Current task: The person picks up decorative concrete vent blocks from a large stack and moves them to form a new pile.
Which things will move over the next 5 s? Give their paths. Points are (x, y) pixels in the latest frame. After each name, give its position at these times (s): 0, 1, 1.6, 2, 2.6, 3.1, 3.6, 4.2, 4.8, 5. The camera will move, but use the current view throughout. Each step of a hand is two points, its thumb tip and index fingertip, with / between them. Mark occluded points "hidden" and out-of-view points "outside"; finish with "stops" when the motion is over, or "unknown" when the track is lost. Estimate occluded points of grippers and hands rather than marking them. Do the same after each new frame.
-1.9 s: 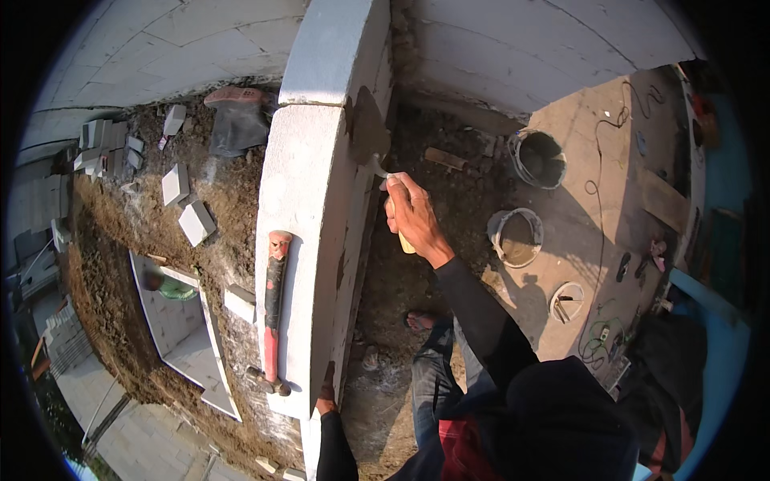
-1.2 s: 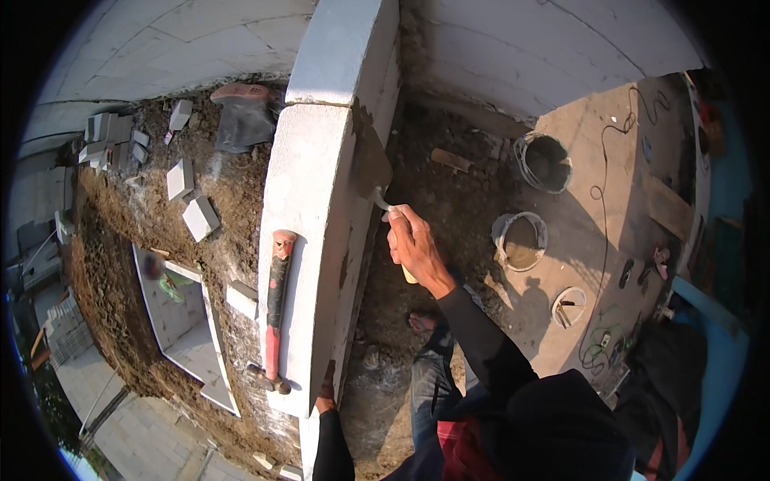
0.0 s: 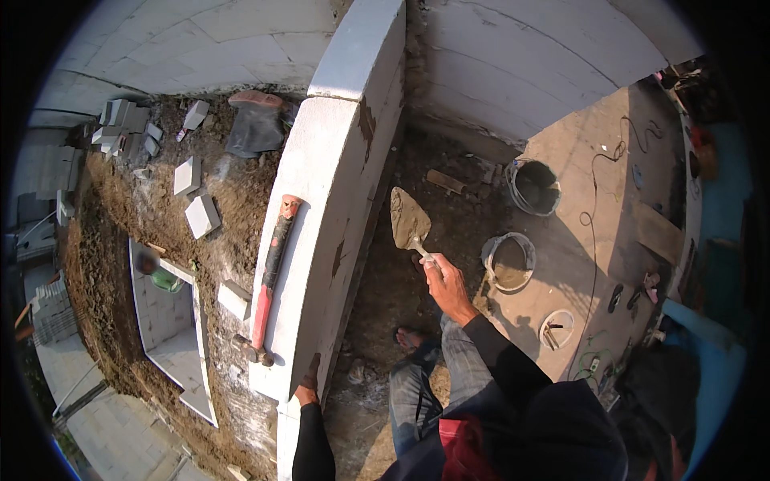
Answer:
masonry trowel with wooden handle: (416, 238) (519, 282) (514, 281) (534, 284) (475, 308) (382, 367) (346, 351) (338, 379) (313, 373) (311, 366)
left hand: (316, 358)/(311, 354) (427, 406)/(413, 401) (456, 401)/(441, 399) (468, 404)/(454, 400) (471, 437)/(472, 435) (457, 436)/(452, 435) (457, 458)/(457, 456) (473, 436)/(472, 434) (454, 452)/(452, 450) (457, 449)/(455, 447)
right hand: (429, 263)/(425, 262) (525, 286)/(529, 284) (519, 286)/(519, 286) (544, 279)/(543, 285) (487, 303)/(486, 305) (400, 359)/(406, 356) (365, 350)/(356, 340) (348, 380)/(351, 372) (313, 374)/(319, 372) (310, 367)/(317, 367)

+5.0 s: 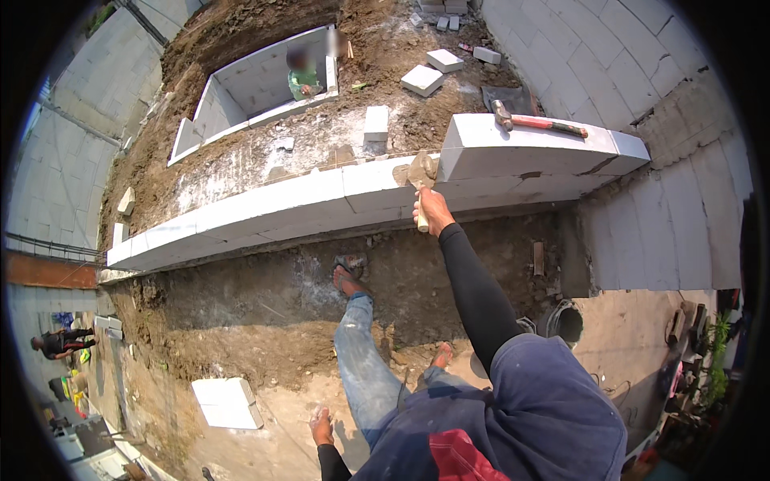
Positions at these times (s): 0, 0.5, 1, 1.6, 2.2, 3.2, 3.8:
masonry trowel with wooden handle: (422, 186) (427, 189) (487, 336) (501, 363) (499, 354) hidden hidden
left hand: (326, 408)/(317, 406) (338, 431)/(334, 431) (309, 410)/(297, 402) (271, 423)/(255, 410) (317, 479)/(306, 464) outside outside
right hand: (420, 186)/(417, 194) (419, 195)/(426, 196) (478, 353)/(481, 351) (495, 375)/(499, 378) (490, 393)/(497, 397) (380, 403)/(386, 394) (148, 428)/(150, 419)

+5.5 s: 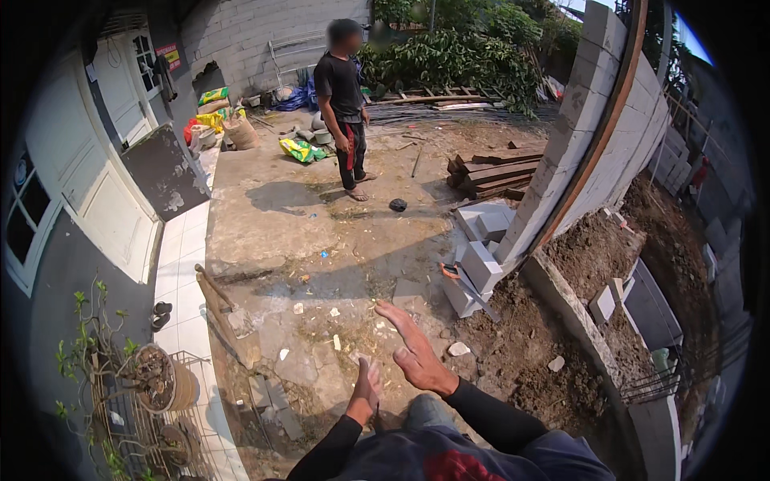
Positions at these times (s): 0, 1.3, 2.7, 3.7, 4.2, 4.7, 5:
left hand: (344, 360)/(375, 351) (304, 188)/(305, 191) (336, 180)/(333, 184) (338, 174)/(337, 176) (327, 180)/(323, 188) (326, 191)/(321, 201) (334, 189)/(328, 200)
right hand: (400, 349)/(379, 310) (402, 265)/(407, 275) (384, 143)/(390, 144) (399, 190)/(400, 199) (435, 132)/(429, 136) (425, 59)/(434, 55) (407, 123)/(417, 128)

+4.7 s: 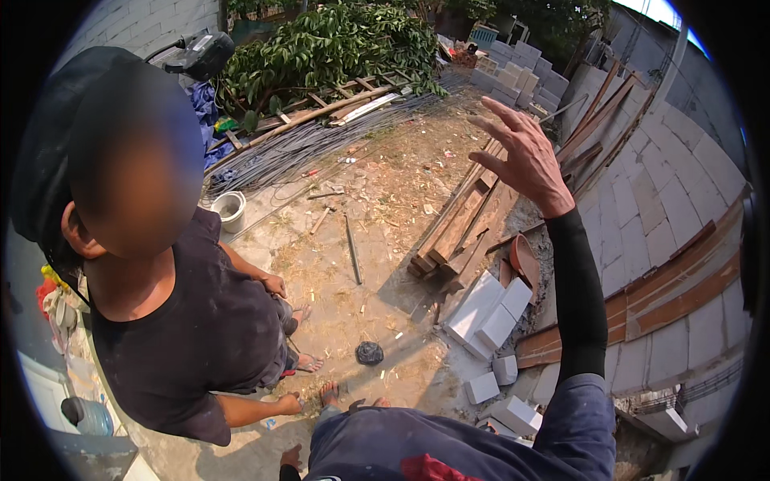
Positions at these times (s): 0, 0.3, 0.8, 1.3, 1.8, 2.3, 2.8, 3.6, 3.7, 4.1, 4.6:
left hand: (303, 443)/(298, 446) (313, 437)/(309, 443) (319, 352)/(310, 357) (356, 247)/(347, 247) (342, 210)/(336, 217) (368, 173)/(361, 182) (405, 106)/(399, 109) (435, 84)/(432, 86) (438, 81)/(435, 82) (436, 95)/(432, 97) (452, 75)/(450, 77)
right hand: (502, 179)/(507, 147) (442, 358)/(447, 334) (458, 357)/(463, 349) (448, 369)/(446, 377) (454, 242)/(456, 249) (466, 159)/(469, 165) (457, 163)/(456, 171) (472, 122)/(473, 128) (472, 123)/(472, 128) (490, 89)/(492, 92) (485, 97)/(486, 101)

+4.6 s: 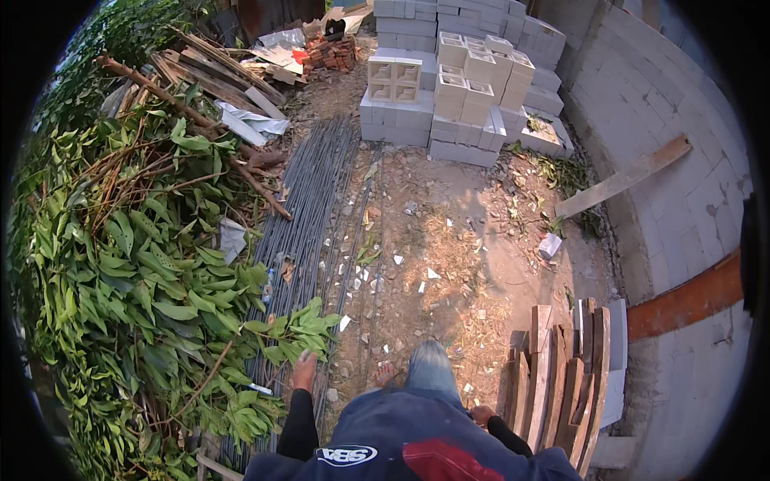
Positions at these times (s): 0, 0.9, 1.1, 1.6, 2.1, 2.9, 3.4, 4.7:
cream decorative vent block: (408, 71) (408, 71) (408, 71) (408, 71) (419, 71) (419, 73) (417, 74) (436, 105)
left hand: (317, 355)/(311, 349) (344, 234)/(340, 241) (337, 162)/(329, 171) (379, 71)/(370, 63) (398, 70)/(394, 57) (398, 70)/(394, 56) (394, 71)/(392, 56) (392, 65)/(396, 54)
right hand: (466, 404)/(471, 404) (488, 140)/(493, 146) (464, 143)/(470, 152) (437, 93)/(443, 96) (432, 72)/(439, 72) (430, 71)/(432, 69) (427, 72)/(436, 66) (444, 116)/(448, 101)

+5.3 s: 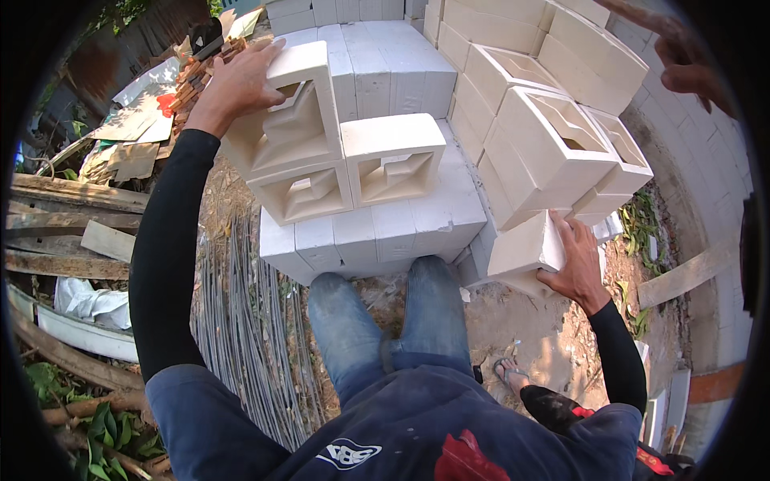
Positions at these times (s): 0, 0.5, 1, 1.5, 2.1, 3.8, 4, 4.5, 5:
cream decorative vent block: (533, 255) (532, 252) (520, 237) (493, 90) (393, 28) (399, 32) stops
cream decorative vent block: (280, 115) (280, 115) (280, 115) (280, 115) (280, 115) (280, 115) (280, 115) (262, 119) (260, 126)
left hand: (271, 93)/(276, 39) (434, 276)/(425, 242) (279, 209)/(248, 215) (308, 208)/(268, 212) (320, 221)/(272, 221) (245, 134)/(232, 134) (238, 138)/(230, 137) (225, 120)/(222, 112) (218, 139)/(208, 126)
right hand: (543, 271)/(551, 209) (534, 270)/(543, 207) (528, 212)/(525, 142) (472, 73)/(449, 11) (381, 28)/outside (409, 163)/(426, 140) (406, 158)/(421, 146) (413, 161)/(439, 139) (452, 245)/(470, 224)

